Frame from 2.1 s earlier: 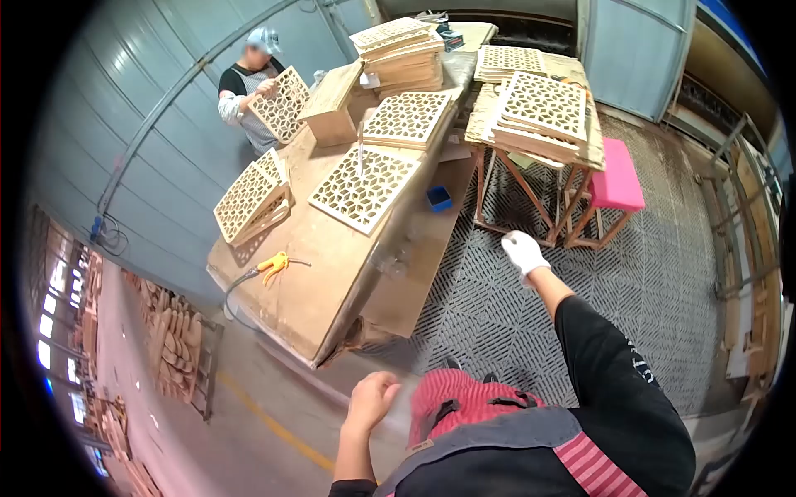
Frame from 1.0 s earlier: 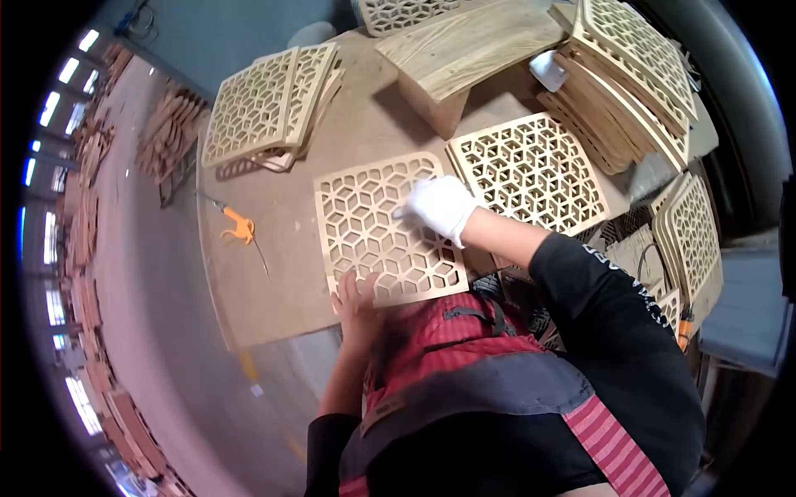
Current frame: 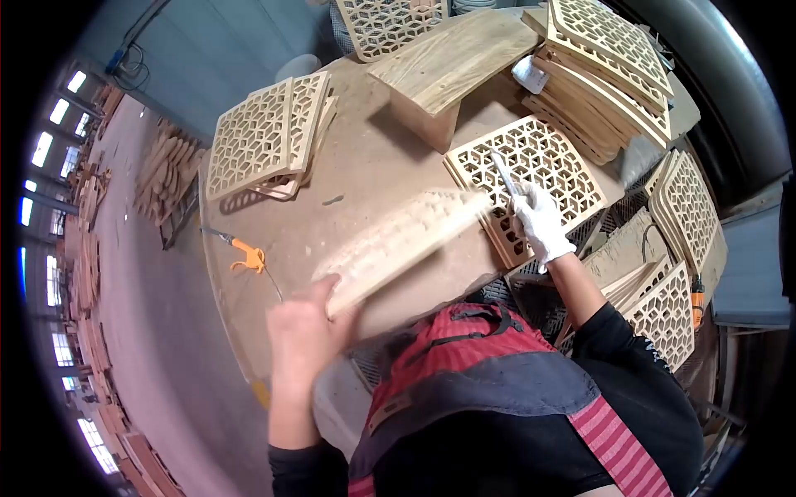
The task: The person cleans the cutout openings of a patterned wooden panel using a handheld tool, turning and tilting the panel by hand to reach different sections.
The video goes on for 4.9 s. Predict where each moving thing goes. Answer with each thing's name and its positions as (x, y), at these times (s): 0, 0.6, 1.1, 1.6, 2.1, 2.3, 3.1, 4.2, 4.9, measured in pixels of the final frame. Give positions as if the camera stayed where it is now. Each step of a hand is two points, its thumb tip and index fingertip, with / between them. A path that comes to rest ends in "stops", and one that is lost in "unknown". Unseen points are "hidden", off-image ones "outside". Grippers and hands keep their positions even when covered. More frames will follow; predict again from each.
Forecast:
wooden lattice panel: (398, 246) (349, 192) (350, 194) (357, 199) (361, 194) (358, 194) (362, 200) (354, 191) (360, 191)
sanding stick with wooden handle: (512, 189) (425, 226) (378, 232) (364, 249) (377, 239) (376, 236) (381, 206) stops
left hand: (353, 304)/(332, 281) (290, 210)/(281, 208) (292, 211)/(281, 211) (309, 232)/(293, 235) (319, 233)/(297, 236) (307, 235)/(293, 230) (337, 205)/(314, 178) stops
right hand: (512, 199)/(509, 191) (431, 231)/(427, 214) (389, 233)/(386, 234) (371, 254)/(364, 255) (390, 233)/(388, 241) (395, 237)/(389, 236) (391, 192)/(394, 216) (378, 181)/(380, 199) (378, 185)/(380, 203)

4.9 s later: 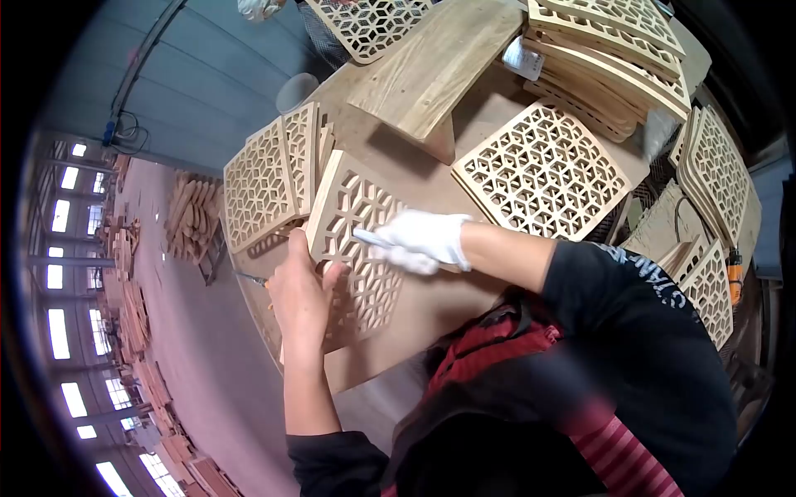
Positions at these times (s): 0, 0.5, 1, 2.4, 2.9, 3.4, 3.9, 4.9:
wooden lattice panel: (353, 256) (357, 255) (360, 255) (361, 256) (360, 252) (361, 254) (362, 252) (370, 256)
sanding stick with wooden handle: (391, 245) (395, 243) (376, 235) (389, 223) (405, 227) (382, 222) (395, 234) (395, 239)
right hand: (374, 238)/(379, 258) (383, 232)/(386, 255) (363, 225)/(362, 247) (383, 220)/(383, 239) (397, 219)/(399, 239) (376, 218)/(378, 235) (402, 239)/(399, 242) (405, 249)/(393, 240)

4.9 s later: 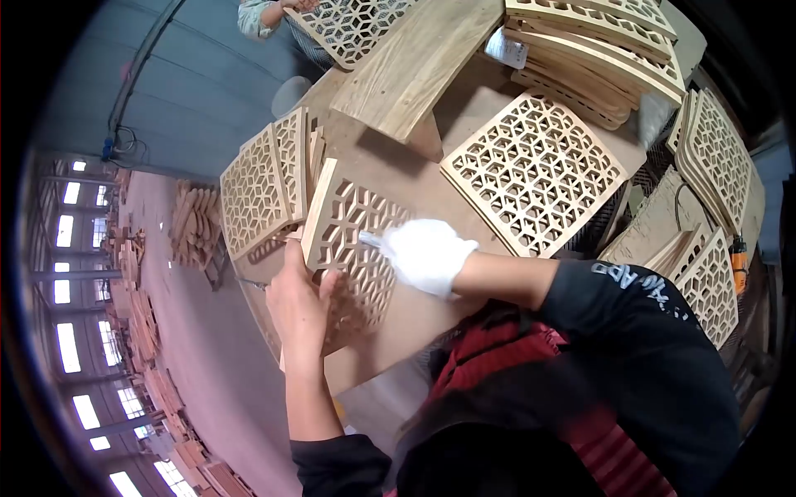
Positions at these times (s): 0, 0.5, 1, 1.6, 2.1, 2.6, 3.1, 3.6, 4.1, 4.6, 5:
sanding stick with wooden handle: (379, 242) (434, 269) (386, 205) (380, 202) (362, 195) (375, 202) (373, 200) (371, 198) (403, 194) (356, 195) (356, 192)
left hand: (330, 273)/(305, 254) (318, 273)/(298, 250) (351, 234)/(311, 201) (343, 220)/(317, 203) (346, 217)/(319, 198) (348, 217)/(322, 200) (346, 218)/(320, 203) (344, 215)/(319, 197) (344, 218)/(321, 202) (343, 219)/(314, 208) (338, 219)/(313, 208)
right hand: (389, 252)/(377, 243) (434, 265)/(442, 262) (390, 208)/(400, 208) (379, 203)/(402, 213) (376, 210)/(381, 208) (387, 213)/(392, 211) (371, 208)/(381, 206) (390, 215)/(390, 214) (421, 205)/(432, 209) (355, 202)/(368, 208) (364, 203)/(373, 204)

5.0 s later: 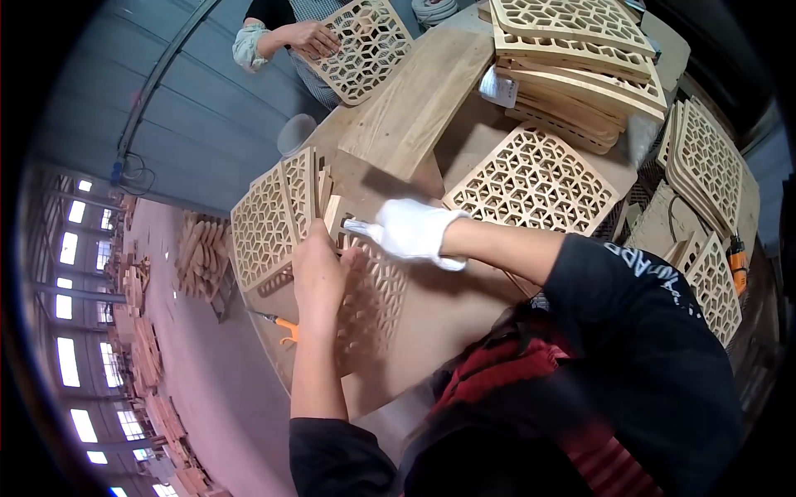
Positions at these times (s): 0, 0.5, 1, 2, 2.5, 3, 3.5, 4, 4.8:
wooden lattice panel: (358, 283) (361, 288) (355, 295) (352, 293) (353, 282) (321, 275) (308, 304) (339, 326) (334, 333)
sanding stick with wooden handle: (366, 229) (364, 217) (357, 227) (359, 250) (440, 276) (463, 227) (437, 258) (438, 251) (447, 255)
left hand: (350, 252)/(328, 243) (360, 251)/(334, 234) (354, 253)/(328, 238) (338, 274)/(317, 267) (323, 267)/(306, 260) (255, 310)/(247, 306) (241, 351)/(244, 344) (266, 350)/(283, 344) (260, 364)/(264, 350)
right hand: (374, 238)/(382, 239) (360, 220)/(377, 226) (349, 230)/(378, 240) (364, 262)/(373, 259) (441, 282)/(457, 283) (464, 230)/(462, 245) (428, 243)/(416, 256) (431, 234)/(428, 258) (439, 237)/(435, 258)

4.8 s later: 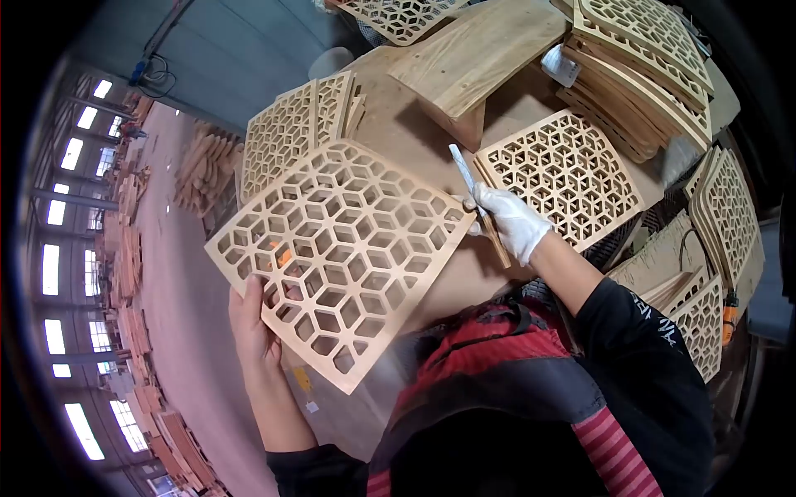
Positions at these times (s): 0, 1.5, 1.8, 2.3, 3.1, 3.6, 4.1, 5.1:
wooden lattice panel: (342, 255) (372, 203) (353, 206) (335, 202) (372, 170) (370, 173) (366, 180) (372, 241)
sanding stick with wooden handle: (479, 203) (436, 281) (426, 282) (406, 289) (390, 262) (414, 274) (403, 270) (404, 336)
left hand: (250, 274)/(257, 259) (336, 246)/(328, 217) (346, 300)/(327, 272) (321, 244)/(307, 234) (352, 164)/(345, 152) (358, 176)/(352, 163) (356, 181)/(349, 165) (366, 228)/(365, 226)
right hand: (476, 183)/(465, 203) (440, 285)/(449, 287) (431, 283)/(439, 287) (425, 293)/(427, 296) (413, 286)/(428, 278) (415, 266)/(424, 289) (426, 279)/(431, 270) (435, 336)/(426, 323)

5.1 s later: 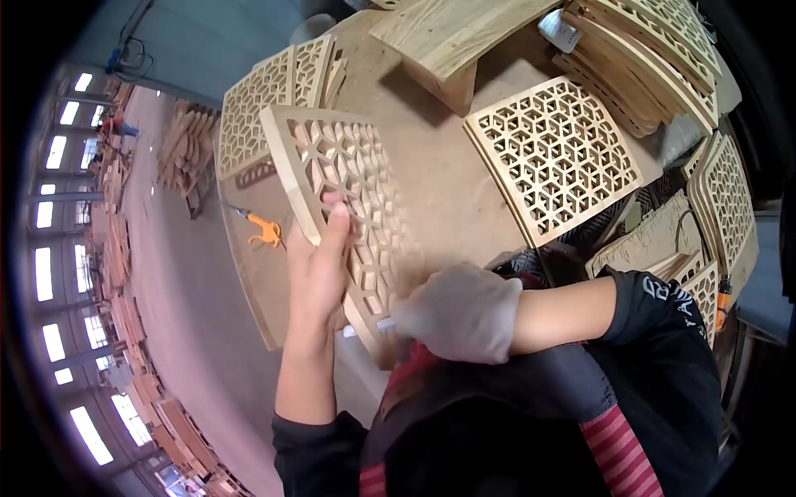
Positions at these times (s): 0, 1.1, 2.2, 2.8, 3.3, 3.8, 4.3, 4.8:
wooden lattice panel: (348, 217) (378, 225) (376, 214) (369, 224) (371, 223) (365, 220) (359, 225) (360, 217)
sanding stick with wooden handle: (388, 323) (390, 328) (429, 303) (436, 287) (427, 302) (421, 300) (394, 314) (368, 319)
left hand: (340, 203)/(340, 200) (382, 221)/(366, 196) (372, 221)/(363, 189) (359, 229)/(355, 192) (359, 227)/(356, 193) (359, 225)/(353, 192) (353, 229)/(345, 196) (356, 224)/(347, 192)
right hand: (423, 323)/(412, 307) (454, 319)/(454, 308) (472, 300)/(473, 288) (489, 283)/(493, 271) (475, 298)/(485, 288) (456, 302)/(468, 288) (433, 316)/(435, 308) (439, 302)/(441, 296)

